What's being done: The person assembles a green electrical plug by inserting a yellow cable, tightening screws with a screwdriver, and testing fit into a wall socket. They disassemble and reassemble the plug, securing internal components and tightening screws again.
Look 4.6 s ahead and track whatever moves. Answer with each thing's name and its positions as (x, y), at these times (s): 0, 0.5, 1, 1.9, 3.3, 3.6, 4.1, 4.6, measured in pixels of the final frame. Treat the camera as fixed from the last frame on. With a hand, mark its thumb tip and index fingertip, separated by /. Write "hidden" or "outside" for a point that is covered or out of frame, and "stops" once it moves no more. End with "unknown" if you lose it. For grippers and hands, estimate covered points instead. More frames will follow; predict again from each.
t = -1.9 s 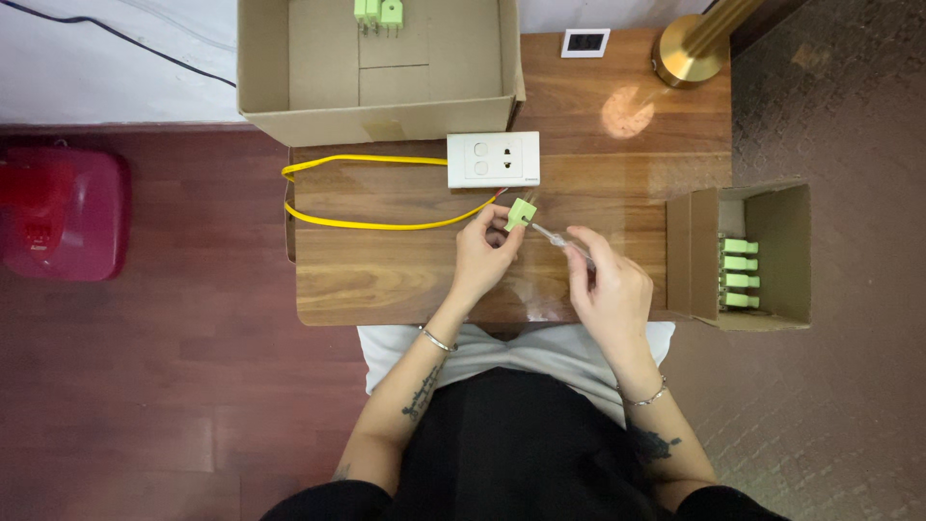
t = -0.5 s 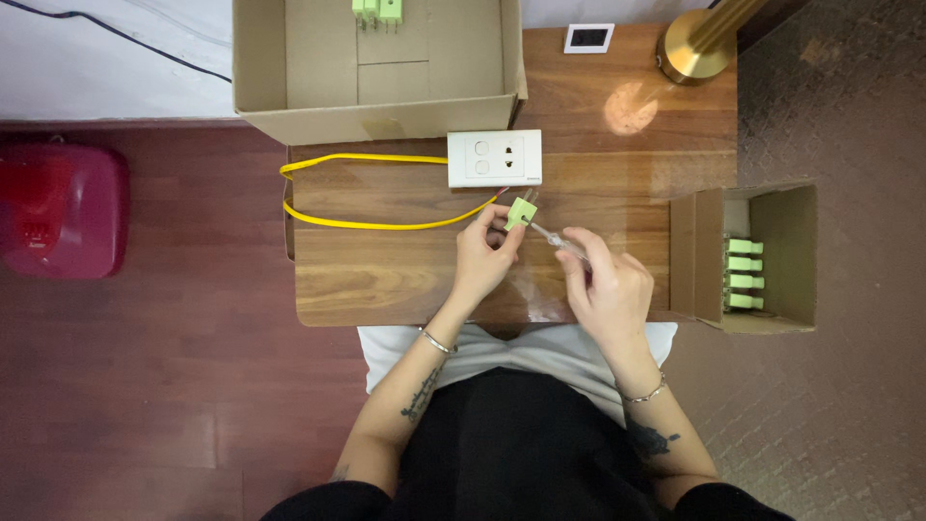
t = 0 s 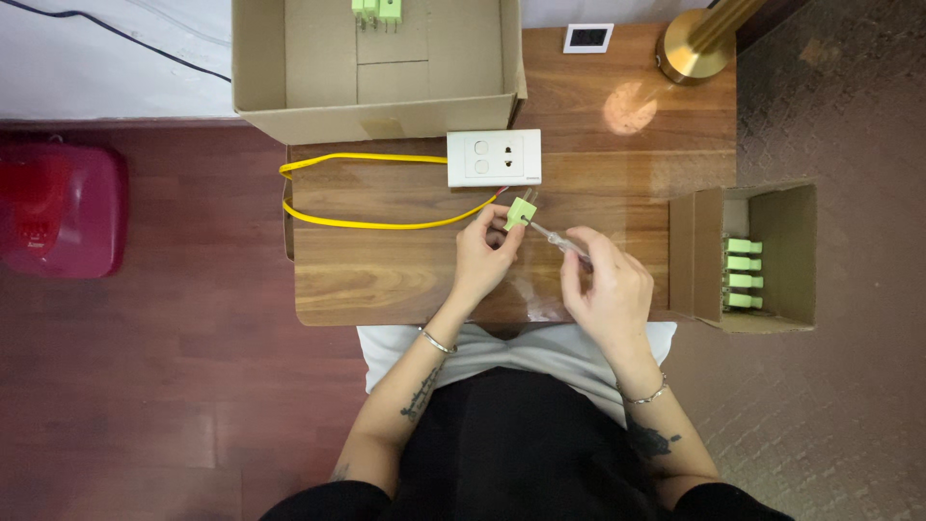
right hand: (571, 256)/(567, 235) (573, 252)/(573, 239) (574, 249)/(572, 243) (574, 245)/(585, 249) (577, 247)/(575, 239) (574, 253)/(576, 244) stops

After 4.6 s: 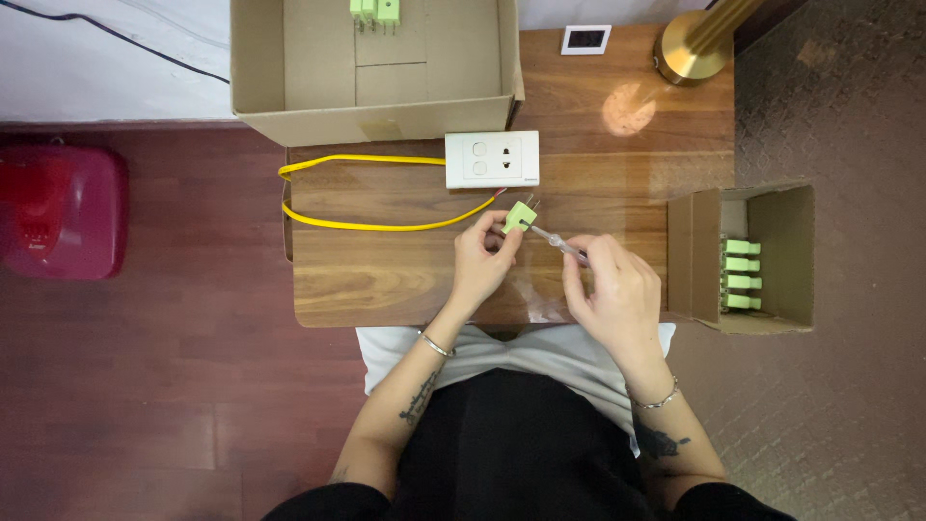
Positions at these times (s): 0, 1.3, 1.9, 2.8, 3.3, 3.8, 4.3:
right hand: (571, 259)/(570, 250) (552, 241)/(570, 254) (566, 255)/(569, 245) (566, 252)/(569, 248) (560, 250)/(567, 249) (566, 250)/(574, 252) (568, 253)/(569, 251)

